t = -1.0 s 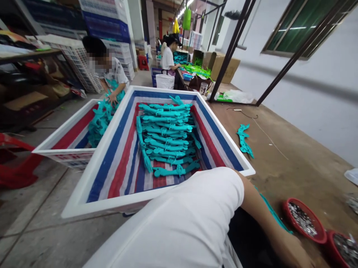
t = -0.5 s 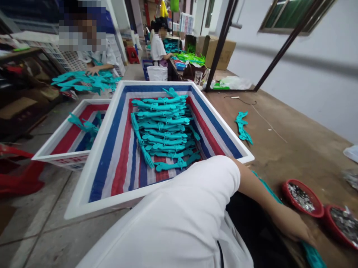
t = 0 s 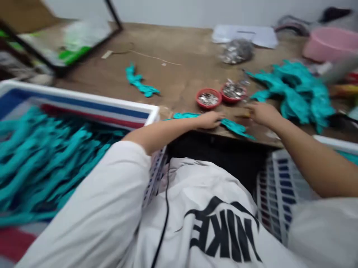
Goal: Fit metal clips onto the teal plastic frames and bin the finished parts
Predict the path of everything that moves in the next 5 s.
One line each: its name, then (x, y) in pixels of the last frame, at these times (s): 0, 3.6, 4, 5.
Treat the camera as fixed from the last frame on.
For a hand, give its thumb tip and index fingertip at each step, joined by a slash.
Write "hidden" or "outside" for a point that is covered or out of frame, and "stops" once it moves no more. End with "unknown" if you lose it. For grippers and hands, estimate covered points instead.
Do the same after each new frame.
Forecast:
teal plastic frame: (211, 121) (221, 119) stops
left hand: (220, 123)/(228, 123) (215, 107)/(215, 105) (211, 100)/(215, 101) (218, 124)/(220, 126)
right hand: (252, 114)/(245, 111) (247, 103)/(246, 103) unknown

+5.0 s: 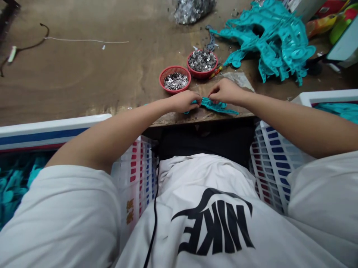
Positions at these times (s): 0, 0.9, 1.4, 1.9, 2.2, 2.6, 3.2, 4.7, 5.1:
small orange screwdriver: (216, 71) (216, 71) (216, 71) (216, 71) (216, 71) (216, 71) (216, 71) (211, 99) (211, 98)
left hand: (195, 107)/(198, 108) (207, 90)/(206, 91) (211, 91)/(208, 87) (197, 110)/(201, 104) (197, 110)/(200, 112) (197, 110)/(201, 110) (197, 110)/(200, 109) (195, 108)/(198, 104) (197, 105)/(201, 100)
right hand: (204, 100)/(206, 99) (204, 92)/(205, 95) (209, 89)/(209, 90) (210, 93)/(209, 93) (205, 106)/(204, 106) (201, 107)/(201, 106) (210, 96)/(205, 96) (208, 104)/(206, 103) (207, 103)/(206, 101)

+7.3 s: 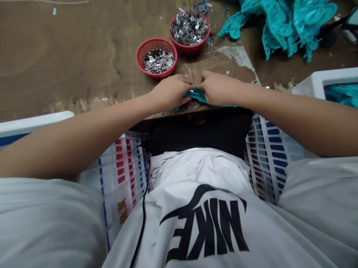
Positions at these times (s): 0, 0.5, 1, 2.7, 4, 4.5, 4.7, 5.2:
teal plastic frame: (189, 95) (189, 94) (185, 92) (181, 91) hidden outside outside hidden
small orange screwdriver: hidden hidden (217, 66) (203, 53) stops
stack of teal plastic frames: (282, 21) (282, 21) (282, 21) (282, 21) (282, 21) (282, 21) outside outside
left hand: (187, 99)/(192, 94) (187, 94)/(188, 96) (186, 95)/(193, 87) unknown
right hand: (201, 95)/(197, 95) (207, 92)/(201, 95) (204, 66)/(207, 66) (203, 97)/(195, 89) unknown

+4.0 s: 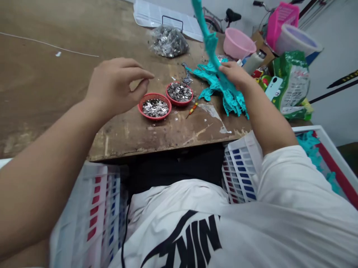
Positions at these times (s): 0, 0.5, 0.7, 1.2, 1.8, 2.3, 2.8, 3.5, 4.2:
stack of teal plastic frames: (223, 84) (223, 84) (224, 80) (223, 76) (226, 74) (227, 72) (224, 74) (225, 72) (227, 74)
left hand: (147, 80)/(150, 77) (149, 90)/(151, 92) (149, 93)/(150, 98) (146, 93)/(147, 101) (146, 92)/(147, 99) (145, 92)/(146, 99) (146, 92)/(145, 100) (144, 90)/(144, 97) (142, 95)/(143, 102)

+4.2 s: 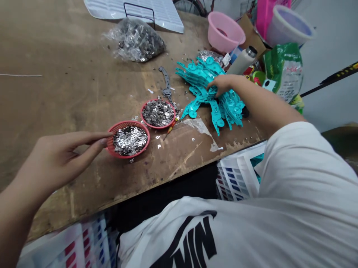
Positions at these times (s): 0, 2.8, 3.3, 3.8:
stack of teal plastic frames: (213, 85) (215, 87) (213, 85) (208, 92)
left hand: (103, 142)/(110, 141) (113, 158)/(124, 155) (105, 162)/(127, 156) (107, 161)/(128, 155)
right hand: (207, 99)/(208, 92) (218, 97)/(213, 82) (210, 93)/(206, 83) (202, 108)/(199, 97)

